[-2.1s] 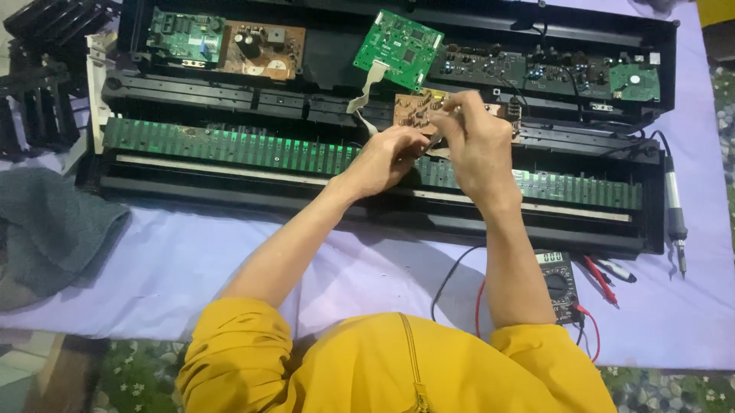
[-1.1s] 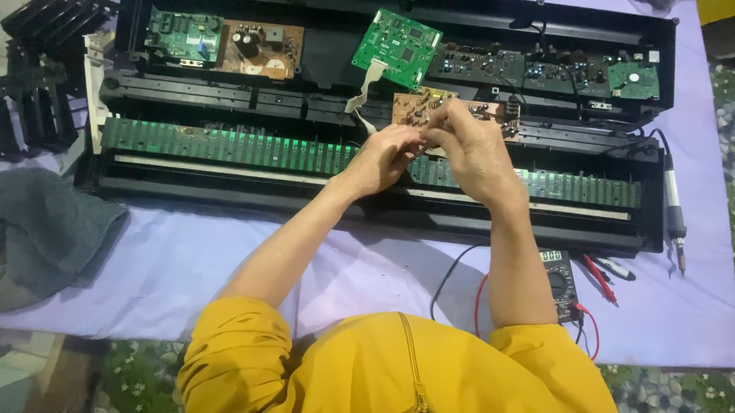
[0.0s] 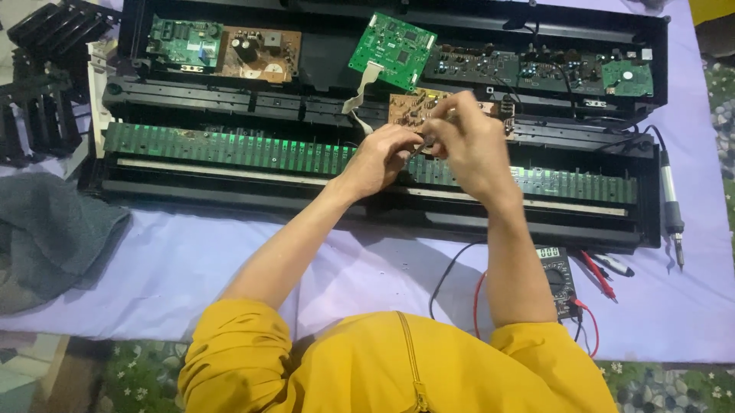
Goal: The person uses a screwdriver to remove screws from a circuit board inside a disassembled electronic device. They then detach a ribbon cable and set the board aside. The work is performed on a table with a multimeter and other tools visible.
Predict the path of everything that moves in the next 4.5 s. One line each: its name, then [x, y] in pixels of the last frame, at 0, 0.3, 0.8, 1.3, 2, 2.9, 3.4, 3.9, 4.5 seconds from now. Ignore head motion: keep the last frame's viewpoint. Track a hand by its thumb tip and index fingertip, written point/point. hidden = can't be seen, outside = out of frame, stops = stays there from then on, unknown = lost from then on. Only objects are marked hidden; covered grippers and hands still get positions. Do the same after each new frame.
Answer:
small metal screwdriver: [432, 137] [432, 139] [429, 140] [429, 140] [431, 141] [416, 145] [432, 136] [416, 143] [420, 137]
left hand: [410, 151]/[423, 143] [408, 147]/[423, 140] [407, 149]/[422, 140] [408, 150]/[421, 141] [409, 152]/[421, 145] [411, 155]/[418, 150] [414, 159]/[423, 147] [412, 160]/[414, 156] [413, 160]/[416, 155]
right hand: [435, 121]/[434, 117] [431, 122]/[440, 122] [429, 118]/[435, 116] [428, 119]/[432, 117] [432, 114]/[434, 115] [445, 104]/[423, 134] [440, 95]/[437, 111] [439, 95]/[415, 140] [409, 115]/[426, 113]

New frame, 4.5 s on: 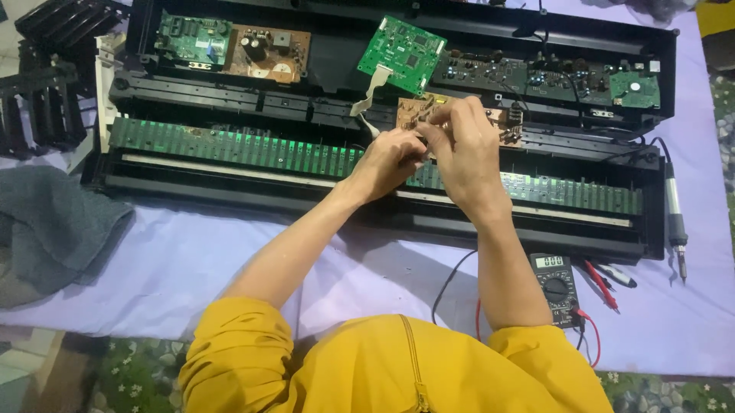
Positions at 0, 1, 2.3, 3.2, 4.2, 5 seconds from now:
small metal screwdriver: [430, 143] [429, 144] hidden [432, 145] [430, 150] [532, 152]
left hand: [419, 165]/[423, 161] [419, 167]/[431, 152] [423, 162]/[419, 159] [427, 179]/[428, 151] [420, 174]/[427, 150] [426, 173]/[432, 149]
right hand: [419, 121]/[436, 120] [439, 129]/[418, 116] [433, 138]/[418, 125] [443, 136]/[431, 106] [431, 128]/[432, 124] [557, 115]/[558, 117]

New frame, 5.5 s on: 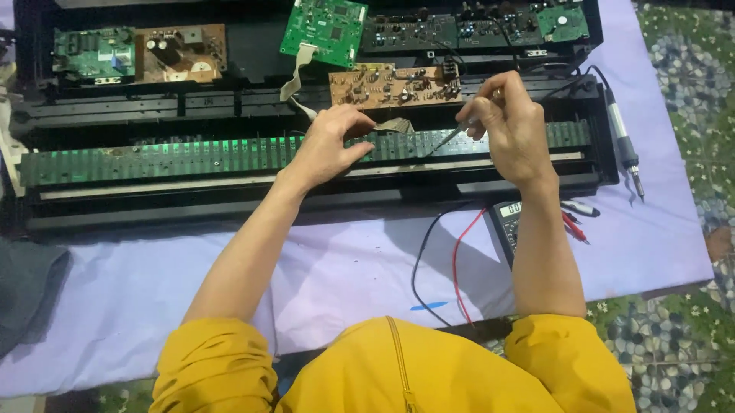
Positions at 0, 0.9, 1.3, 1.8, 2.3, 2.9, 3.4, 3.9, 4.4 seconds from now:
left hand: [374, 147]/[373, 128] [374, 146]/[374, 127] [374, 145]/[375, 126] [376, 145]/[375, 128] [376, 146]/[375, 129] [398, 143]/[394, 126] [432, 147]/[431, 139] [433, 149]/[432, 148] [432, 152]/[433, 147]
right hand: [477, 95]/[479, 102] [480, 102]/[475, 103] [485, 86]/[478, 107] [481, 81]/[466, 102] [476, 73]/[457, 97] [469, 71]/[481, 88] [462, 93]/[461, 93] [469, 88]/[455, 85] [459, 91]/[468, 97]

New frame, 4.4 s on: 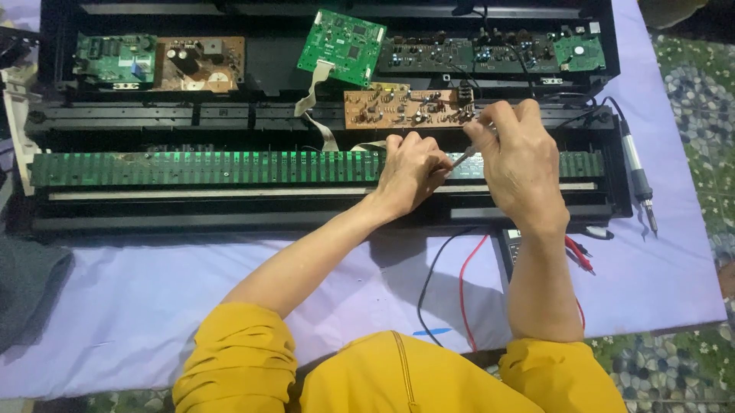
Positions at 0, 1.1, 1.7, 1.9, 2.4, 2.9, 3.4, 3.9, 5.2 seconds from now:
small metal screwdriver: [471, 150] [469, 156] [471, 151] [468, 157] [465, 156] [459, 161] [466, 158] [463, 158] [468, 151]
right hand: [476, 121]/[484, 127] [482, 152]/[458, 145] [466, 131]/[478, 120] [475, 147]/[464, 125] [472, 144]/[457, 122] [463, 141]/[450, 138] [483, 128]/[473, 123] [481, 125]/[472, 118] [463, 130]/[485, 132]

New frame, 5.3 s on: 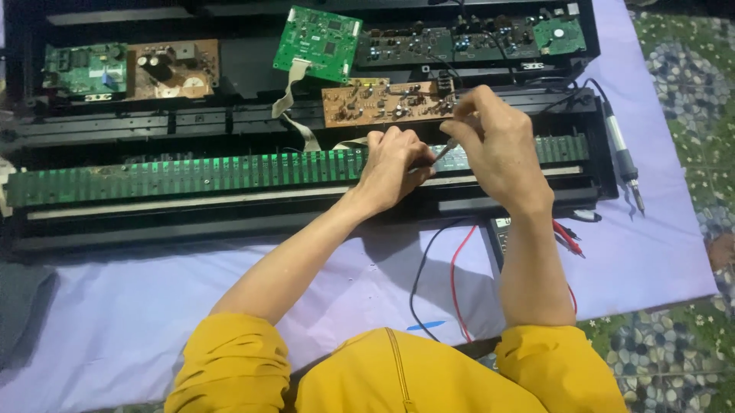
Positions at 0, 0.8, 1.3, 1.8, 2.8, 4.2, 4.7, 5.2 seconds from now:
small metal screwdriver: [450, 145] [450, 144] [451, 147] [444, 145] [420, 138] [349, 143] [341, 140] [348, 139]
left hand: [431, 175]/[428, 163] [429, 169]/[426, 164] [428, 169]/[427, 163] [429, 170]/[427, 161] [348, 163]/[341, 149] [358, 163]/[349, 151] stops
right hand: [446, 122]/[454, 112] [456, 132]/[443, 123] [457, 135]/[443, 129] [443, 126]/[441, 121] [440, 105]/[434, 107] [352, 95]/[354, 100] [335, 111]/[325, 107] [340, 115]/[327, 97]

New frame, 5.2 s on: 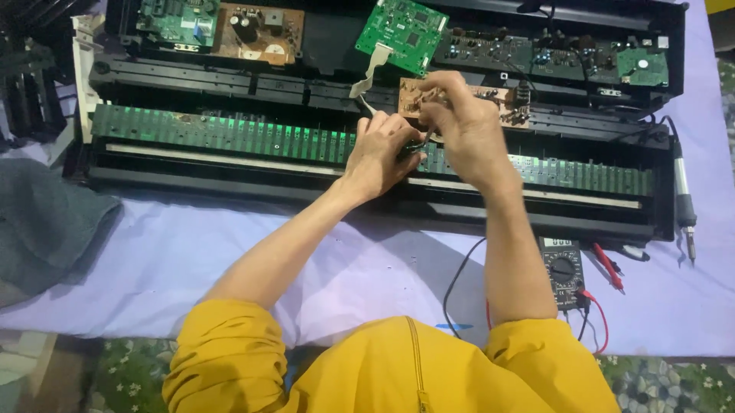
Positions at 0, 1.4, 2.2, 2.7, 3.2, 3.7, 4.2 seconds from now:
small metal screwdriver: [431, 130] [529, 156] [525, 157] [598, 155] [585, 170] [473, 217] [447, 237]
right hand: [428, 105]/[422, 85] [551, 126]/[551, 126] [528, 136]/[529, 134] [619, 122]/[634, 110] [568, 185]/[576, 166] [478, 232]/[476, 215] [457, 246]/[454, 237]

